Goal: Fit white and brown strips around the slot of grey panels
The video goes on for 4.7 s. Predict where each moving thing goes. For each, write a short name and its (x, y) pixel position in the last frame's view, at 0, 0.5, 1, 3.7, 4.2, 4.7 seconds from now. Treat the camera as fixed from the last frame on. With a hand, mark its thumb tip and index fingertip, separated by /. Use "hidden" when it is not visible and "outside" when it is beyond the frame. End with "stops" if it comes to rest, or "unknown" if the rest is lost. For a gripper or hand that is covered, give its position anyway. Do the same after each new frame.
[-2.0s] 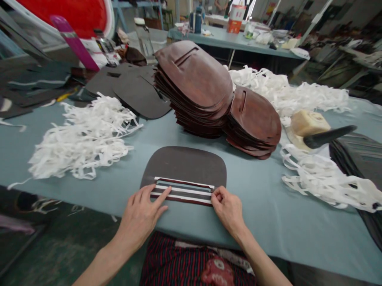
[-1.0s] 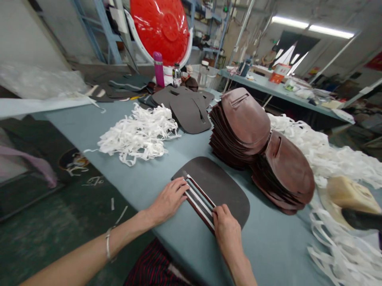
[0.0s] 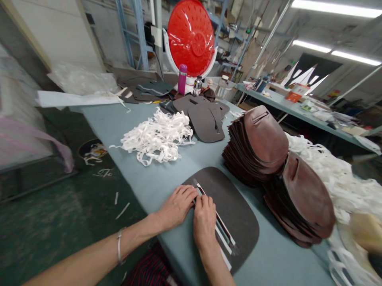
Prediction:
white strip: (220, 237) (210, 224) (212, 223) hidden hidden hidden
left hand: (192, 204)/(201, 196) (193, 205)/(202, 198) (195, 211)/(207, 209) unknown
right hand: (201, 205)/(196, 200) (229, 263)/(222, 248) (229, 252)/(221, 237) unknown

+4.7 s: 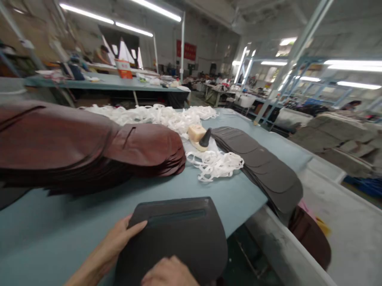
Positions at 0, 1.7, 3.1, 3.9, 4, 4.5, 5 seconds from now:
grey slotted panel with brown face: (173, 242) (167, 232) (146, 280) (146, 280) (146, 280) (146, 280) (140, 282)
white strip: hidden hidden (127, 249) (127, 229) (131, 227) (140, 220) (120, 226)
left hand: (146, 217)/(153, 213) (145, 209)/(142, 196) (120, 255)/(120, 266) (111, 235)/(108, 243) (112, 235)/(109, 243) (113, 235)/(108, 242) (107, 237)/(100, 238)

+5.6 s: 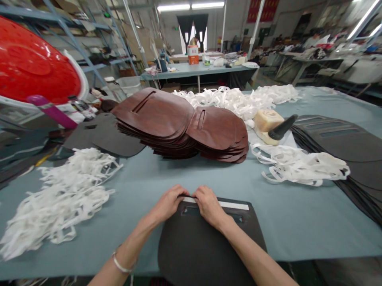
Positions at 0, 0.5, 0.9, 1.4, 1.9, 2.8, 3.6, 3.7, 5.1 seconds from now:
grey slotted panel with brown face: (209, 245) (209, 250) (211, 253) (190, 240) (183, 219) (197, 228) stops
white strip: (220, 204) (210, 206) (212, 207) (187, 200) (195, 196) stops
white strip: hidden hidden hidden hidden hidden (121, 193) (198, 215) (198, 214) (200, 207)
left hand: (183, 197)/(189, 197) (183, 212)/(190, 201) (180, 212)/(189, 201) (177, 208)/(183, 199) (100, 201)/(101, 190) (88, 217)/(88, 209) (171, 216)/(176, 220) (171, 214)/(175, 218) (170, 219)/(178, 208)
right hand: (196, 199)/(193, 199) (213, 211)/(211, 208) (245, 218)/(239, 211) (198, 203)/(191, 201) (189, 196)/(191, 198) (148, 189)/(144, 193) (222, 212)/(224, 218) (223, 211)/(226, 217) (232, 206)/(231, 211)

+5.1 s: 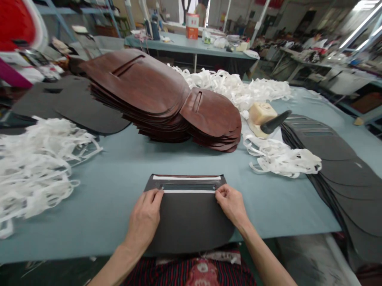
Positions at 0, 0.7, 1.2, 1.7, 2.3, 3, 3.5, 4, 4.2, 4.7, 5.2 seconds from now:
grey slotted panel with brown face: (187, 214) (185, 214) (177, 223) (169, 215) (166, 216) (167, 221) (165, 219) stops
white strip: (189, 191) (188, 191) (177, 195) (171, 187) (193, 204) (193, 203) (178, 192) (175, 191) (193, 203) (173, 190) (181, 195)
left hand: (155, 202)/(165, 191) (164, 205)/(180, 191) (152, 188)/(146, 172) (145, 188)/(144, 182) (146, 192)/(155, 180) (147, 192)/(156, 184) (147, 191)/(156, 184) (147, 192)/(156, 184) (148, 192)/(156, 183) (148, 192)/(157, 184) (152, 193)/(162, 184)
right hand: (219, 192)/(218, 196) (206, 199)/(196, 191) (185, 198)/(183, 196) (180, 194)/(182, 199) (164, 189)/(157, 188) (163, 189)/(158, 187) (196, 211)/(189, 206) (185, 201)/(179, 195) (165, 191)/(158, 186) (186, 211)/(178, 204) (204, 220)/(195, 218)

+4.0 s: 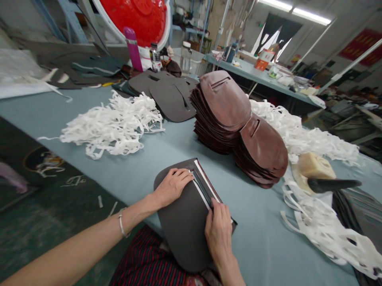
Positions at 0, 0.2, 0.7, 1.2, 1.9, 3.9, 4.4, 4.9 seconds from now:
grey slotted panel with brown face: (190, 214) (190, 215) (190, 215) (189, 213) (189, 210) (197, 192) (197, 190) (198, 188)
white strip: (202, 195) (212, 216) (200, 193) (205, 202) (203, 196) (196, 199) stops
left hand: (187, 183)/(195, 180) (186, 183)/(195, 179) (187, 183)/(195, 180) (189, 186)/(198, 183) (206, 222)/(216, 216) (177, 201)/(190, 199) (156, 137)/(163, 134) (162, 145)/(165, 147)
right hand: (213, 210)/(210, 201) (200, 190)/(195, 182) (211, 220)/(205, 208) (225, 239)/(216, 231) (229, 239)/(224, 235) (209, 229)/(211, 216) unknown

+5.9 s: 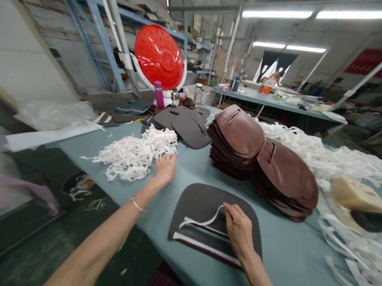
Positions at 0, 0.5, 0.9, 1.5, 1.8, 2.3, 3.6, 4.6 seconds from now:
grey slotted panel with brown face: (215, 225) (215, 225) (215, 225) (215, 225) (215, 225) (215, 225) (217, 214) (218, 218)
white strip: (206, 222) (228, 229) (221, 247) (214, 245) (214, 244) (215, 244) (211, 231) (204, 227)
left hand: (174, 166)/(180, 159) (227, 221)/(225, 229) (201, 234)/(200, 241) (183, 228)/(182, 233) (182, 228)/(181, 232) (183, 227)/(183, 229) (192, 229)/(197, 216) (187, 223)/(192, 214)
right hand: (227, 208)/(221, 206) (240, 229)/(231, 224) (243, 255)/(245, 267) (246, 259)/(246, 265) (248, 258)/(246, 264) (247, 259)/(247, 266) (237, 254)/(230, 243) (228, 236)/(224, 239)

